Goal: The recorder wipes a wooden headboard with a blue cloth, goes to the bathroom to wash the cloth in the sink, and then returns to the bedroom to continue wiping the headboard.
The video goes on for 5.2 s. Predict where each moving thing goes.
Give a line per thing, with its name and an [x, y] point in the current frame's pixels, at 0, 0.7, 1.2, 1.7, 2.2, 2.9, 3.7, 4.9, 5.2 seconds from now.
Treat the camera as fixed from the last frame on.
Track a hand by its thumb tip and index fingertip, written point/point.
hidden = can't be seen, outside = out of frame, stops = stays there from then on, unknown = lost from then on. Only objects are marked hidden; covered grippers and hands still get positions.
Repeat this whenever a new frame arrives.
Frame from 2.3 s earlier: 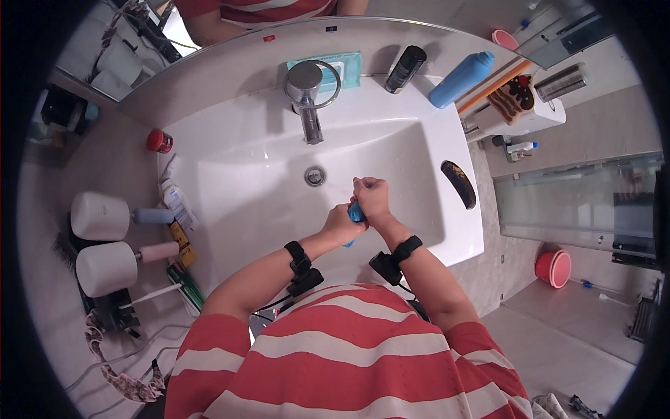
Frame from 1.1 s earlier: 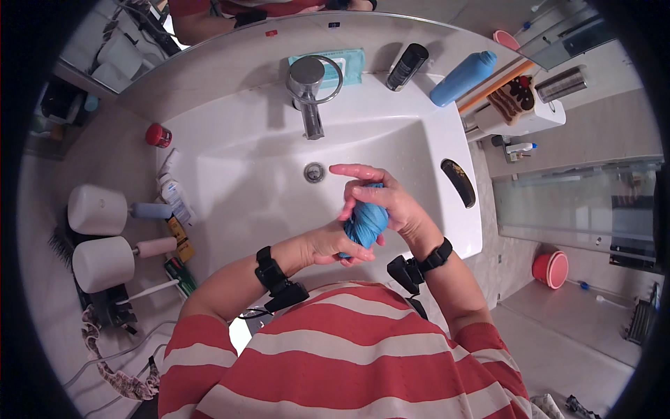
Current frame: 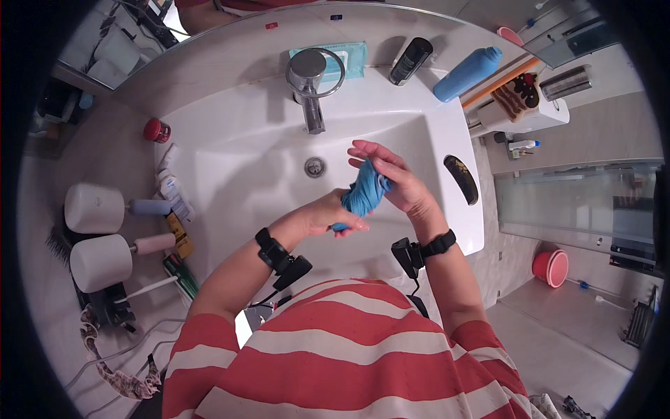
blue cloth: [364, 194] [364, 195] [367, 196] [375, 220] [361, 208] [362, 194] [367, 198] [369, 177] [354, 179]
left hand: [365, 227]/[366, 212] [373, 208]/[364, 204] [374, 217]/[366, 198] [368, 248]/[393, 238] [373, 223]/[368, 211] [366, 212]/[363, 199] [377, 216]/[367, 209] [278, 197]/[286, 200] [257, 183]/[255, 202]
right hand: [372, 160]/[359, 145] [364, 165]/[363, 160] [368, 162]/[366, 164] [377, 182]/[361, 178] [354, 175]/[352, 172] [356, 163]/[358, 159] [364, 171]/[365, 169] [458, 133]/[450, 121] [478, 123]/[472, 110]

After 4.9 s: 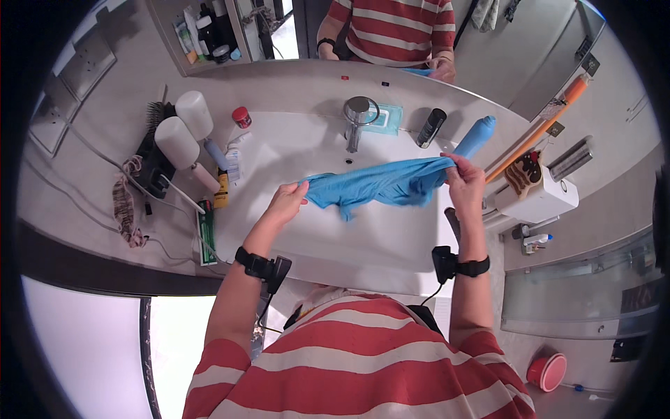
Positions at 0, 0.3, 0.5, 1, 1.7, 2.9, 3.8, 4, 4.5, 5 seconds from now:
blue cloth: [377, 185] [365, 177] [374, 170] [368, 174] [306, 261] [150, 388] [105, 393] [104, 400] outside hidden
left hand: [311, 181]/[314, 192] [302, 162]/[294, 177] [304, 160]/[294, 177] [281, 154]/[269, 169] [255, 328]/[251, 314] [139, 376]/[137, 368] [99, 389]/[99, 386] [100, 404]/[98, 399] outside unknown
right hand: [445, 165]/[441, 155] [459, 156]/[455, 146] [447, 167]/[444, 160] [455, 165]/[454, 154] [333, 356]/[275, 284] [134, 378]/[129, 372] [99, 391]/[93, 387] [105, 403]/[105, 404] outside unknown

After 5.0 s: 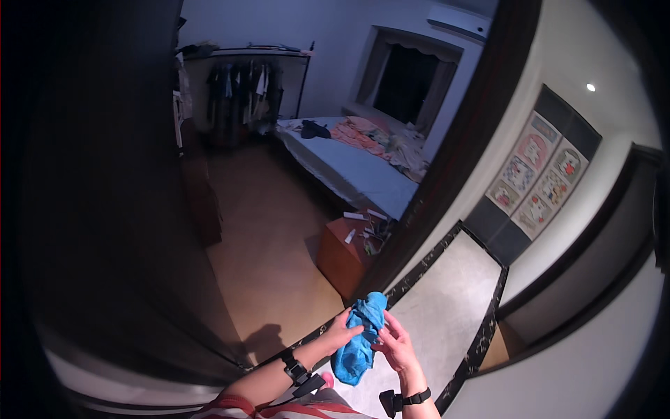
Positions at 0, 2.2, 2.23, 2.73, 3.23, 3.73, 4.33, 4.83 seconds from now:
blue cloth: [359, 339] [338, 134] [340, 134] [357, 108] [439, 132] [463, 170] [443, 191] [464, 180]
left hand: [363, 328]/[363, 310] [340, 130]/[343, 131] [343, 130]/[346, 131] [358, 105]/[364, 106] [442, 122]/[446, 123] [467, 162]/[469, 162] [435, 194]/[447, 193] [471, 177]/[474, 178]
right hand: [380, 329]/[382, 309] [354, 129]/[355, 129] [358, 131]/[360, 131] [424, 161]/[429, 167] [450, 155]/[454, 153] [466, 161]/[470, 151] [472, 163]/[475, 155] [472, 164]/[474, 156]

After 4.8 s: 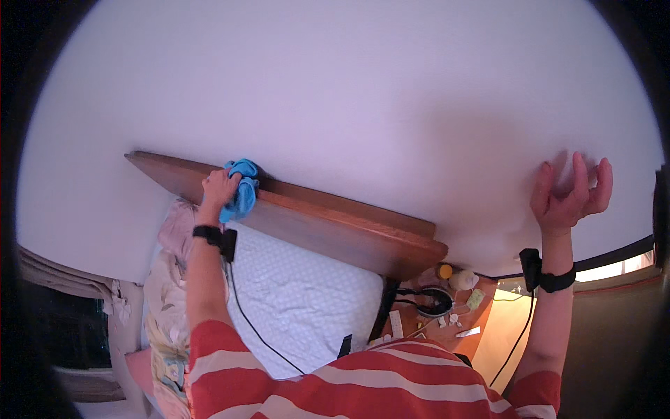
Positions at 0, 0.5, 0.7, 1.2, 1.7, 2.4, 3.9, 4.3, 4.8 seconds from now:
blue cloth: [242, 190] [370, 223] [436, 238] [373, 214] [398, 269] [329, 247] [318, 259] [253, 196] [185, 192]
left hand: [235, 170]/[228, 162] [430, 236]/[417, 239] [475, 269]/[467, 260] [338, 216]/[331, 188] [398, 270]/[392, 267] [349, 241]/[333, 236] [327, 249]/[326, 245] [260, 206]/[264, 195] [192, 198]/[193, 193]
right hand: [552, 161]/[575, 152] [551, 160]/[575, 153] [550, 157]/[570, 147] [552, 154]/[566, 143] [555, 147]/[563, 139] [560, 143]/[564, 135] [566, 159]/[603, 145] [561, 157]/[598, 143] [568, 169]/[605, 155]

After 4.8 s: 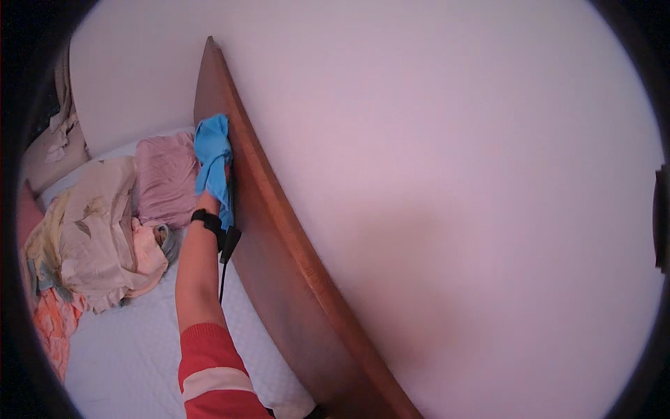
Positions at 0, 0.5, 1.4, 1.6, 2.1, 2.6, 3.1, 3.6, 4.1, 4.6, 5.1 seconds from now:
blue cloth: [214, 157] [250, 311] outside outside hidden hidden [45, 197] [125, 315] [120, 326] [43, 235] hidden
left hand: [214, 173]/[218, 168] [260, 319]/[258, 316] outside outside unknown
right hand: outside outside outside outside [542, 418]/[553, 418] outside outside/[427, 401] outside/[436, 405] [407, 417]/[433, 405] [341, 309]/[359, 297] [305, 305]/[333, 293]

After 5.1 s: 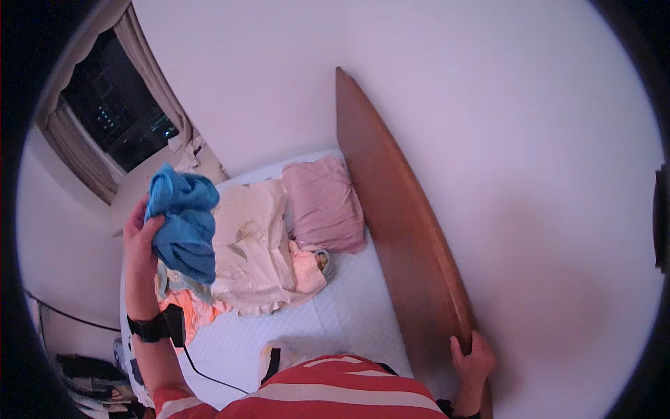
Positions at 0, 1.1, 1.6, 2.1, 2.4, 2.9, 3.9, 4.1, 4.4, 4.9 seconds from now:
blue cloth: [184, 220] [346, 92] [343, 78] [346, 80] [387, 171] [371, 124] [365, 214] [371, 190] [350, 142] [393, 267]
left hand: [162, 217]/[162, 196] [336, 100]/[344, 95] [341, 71]/[344, 68] [363, 106]/[358, 106] [410, 215]/[407, 214] [357, 133]/[354, 120] [365, 212]/[370, 212] [372, 199]/[373, 189] [357, 152]/[352, 143] [396, 256]/[403, 263]
right hand: [456, 340]/[477, 331] [450, 258]/[453, 259] [449, 260]/[451, 264] [443, 281]/[444, 285] [442, 278]/[447, 283] [445, 264]/[445, 273] [456, 283]/[460, 289] [448, 265]/[449, 273] [441, 240]/[439, 254] [453, 273]/[452, 281]

